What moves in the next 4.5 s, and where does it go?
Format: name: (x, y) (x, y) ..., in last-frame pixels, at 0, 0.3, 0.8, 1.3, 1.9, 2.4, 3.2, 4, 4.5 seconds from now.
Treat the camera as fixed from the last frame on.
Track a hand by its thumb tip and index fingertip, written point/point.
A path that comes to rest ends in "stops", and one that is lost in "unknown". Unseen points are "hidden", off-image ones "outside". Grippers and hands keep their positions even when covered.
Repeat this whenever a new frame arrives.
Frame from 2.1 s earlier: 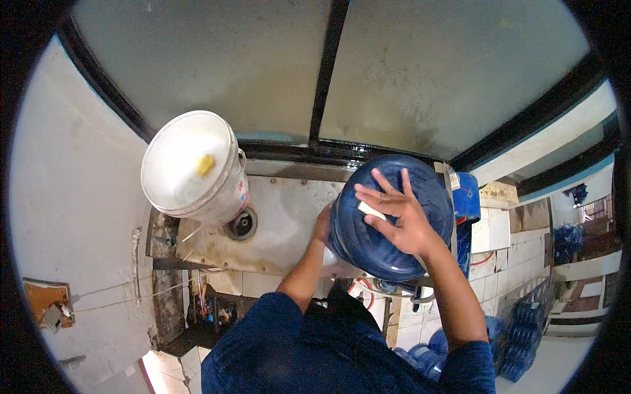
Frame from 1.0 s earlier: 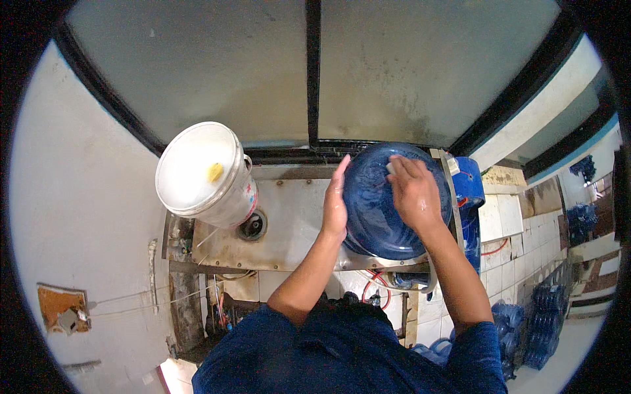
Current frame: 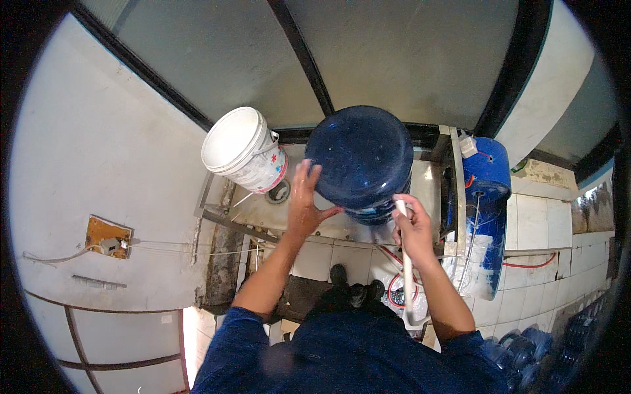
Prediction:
blue water jug: (360, 163) (360, 163) (360, 163) (360, 163) (360, 163) (360, 163) (360, 163) (379, 173) (352, 149)
white hose: (407, 266) (387, 260) (385, 274) (390, 254) (406, 246) (424, 225) (433, 211) (419, 214) (410, 215)
left hand: (343, 204)/(317, 165) (380, 250)/(389, 257) (361, 287)/(361, 291) (374, 266)/(367, 280) (404, 215)/(414, 227) (422, 248)/(426, 260) (419, 208)/(416, 209) (416, 220)/(422, 200) (310, 158)/(310, 166)
right hand: (394, 213)/(394, 198) (413, 207)/(417, 203) (405, 236)/(407, 230) (410, 206)/(405, 216) (414, 228)/(425, 217) (426, 183)/(431, 175) (418, 243)/(435, 223) (436, 150)/(434, 156) (409, 130)/(405, 129)

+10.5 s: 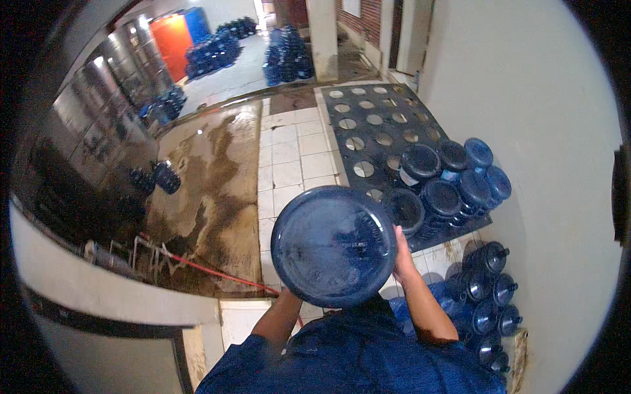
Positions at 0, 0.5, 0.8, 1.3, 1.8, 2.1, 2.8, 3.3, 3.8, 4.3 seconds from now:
blue water jug: (334, 245) (373, 159) (380, 146) (380, 154) (384, 177) (385, 176) (385, 176) (385, 176) hidden hidden
right hand: (395, 225)/(379, 219) (418, 165)/(408, 163) (408, 157)/(412, 156) (389, 173)/(400, 183) (365, 193)/(382, 191) (367, 191)/(380, 192) (278, 284)/(274, 288) (302, 331)/(301, 328) (290, 354)/(289, 351) (296, 373)/(295, 371)

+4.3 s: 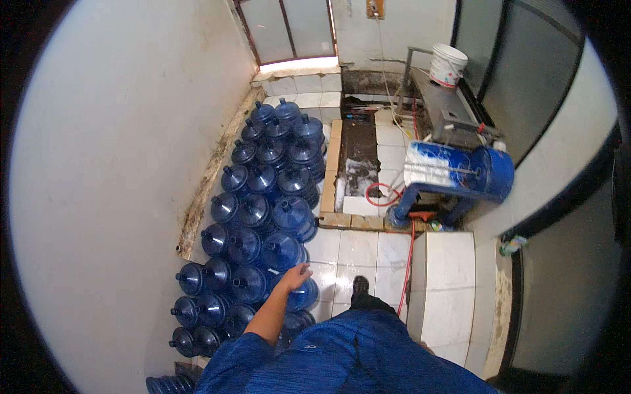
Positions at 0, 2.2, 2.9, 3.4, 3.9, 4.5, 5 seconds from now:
blue water jug: (287, 112) (287, 112) (287, 112) (291, 117) (291, 81) (320, 32) (381, 34)
left hand: (311, 274)/(307, 267) (296, 111)/(293, 118) (300, 101)/(299, 105) (313, 105)/(313, 108) (299, 101)/(299, 102) (305, 75)/(309, 83) (364, 52)/(367, 65)
right hand: (408, 343)/(409, 341) (342, 87)/(344, 89) (295, 105)/(291, 106) (295, 120)/(290, 119) (295, 81)/(293, 81) (333, 33)/(337, 27) (383, 38)/(393, 36)

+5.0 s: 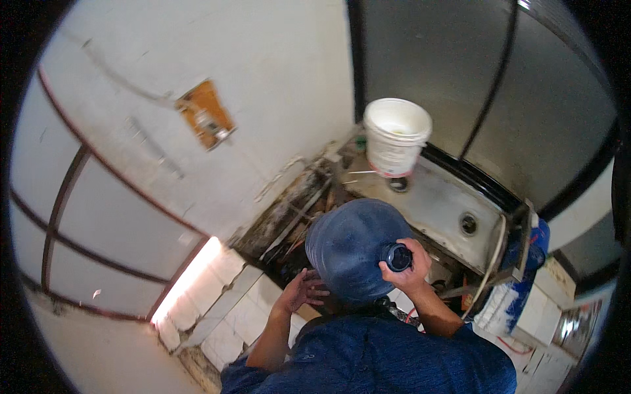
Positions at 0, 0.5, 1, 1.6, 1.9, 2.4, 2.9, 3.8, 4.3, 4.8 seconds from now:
white hose: (496, 258) (496, 258) (496, 258) (496, 258) (487, 249) (512, 215) (513, 204) (515, 188) (501, 197) (503, 211)
blue water jug: (359, 250) (467, 208) (477, 168) (484, 162) (485, 166) (482, 170) (481, 169) (478, 170) (475, 175) (473, 176)
left hand: (305, 269)/(319, 273) (425, 206)/(437, 214) (458, 157)/(447, 143) (479, 161)/(474, 138) (478, 162)/(474, 140) (477, 161)/(470, 140) (479, 160)/(474, 139) (497, 155)/(497, 145) (490, 163)/(486, 149) (475, 169)/(471, 145)
right hand: (378, 263)/(400, 241) (465, 222)/(485, 208) (480, 150)/(494, 146) (505, 215)/(512, 221) (492, 230)/(487, 233) (514, 217)/(509, 219) (511, 220)/(506, 226) (525, 218)/(523, 213) (518, 226)/(515, 220) (515, 240)/(512, 236)

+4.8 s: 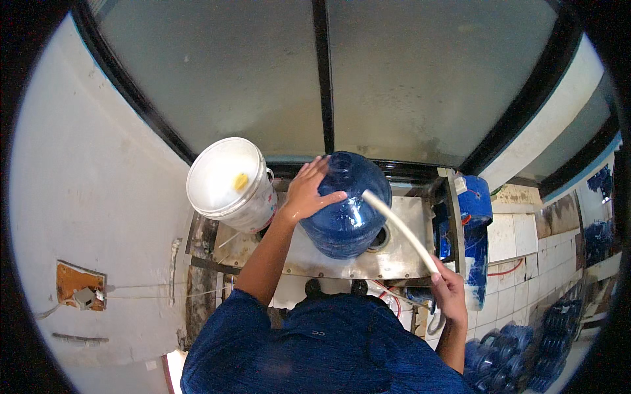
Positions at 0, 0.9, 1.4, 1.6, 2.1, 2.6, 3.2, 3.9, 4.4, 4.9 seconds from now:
white hose: (406, 231) (395, 216) (421, 227) (422, 214) (399, 204) (397, 203) (407, 217) (363, 229) (375, 218) (395, 210)
blue water jug: (345, 205) (342, 194) (338, 191) (338, 191) (341, 191) (339, 192) (335, 196) (342, 215) stops
left hand: (343, 198)/(327, 160) (357, 156)/(347, 138) (311, 215)/(291, 186) (299, 211)/(281, 200) (361, 143)/(346, 129) (350, 139)/(337, 127) (271, 203)/(264, 196) (287, 229)/(282, 211) (308, 229)/(288, 201) (288, 255)/(283, 216)
right hand: (434, 275)/(430, 261) (425, 268)/(420, 247) (441, 273)/(438, 258) (442, 263)/(439, 247) (433, 256)/(425, 237) (426, 260)/(420, 237) (427, 261)/(424, 245) (396, 265)/(393, 250) (406, 253)/(403, 240) (422, 245)/(420, 233)

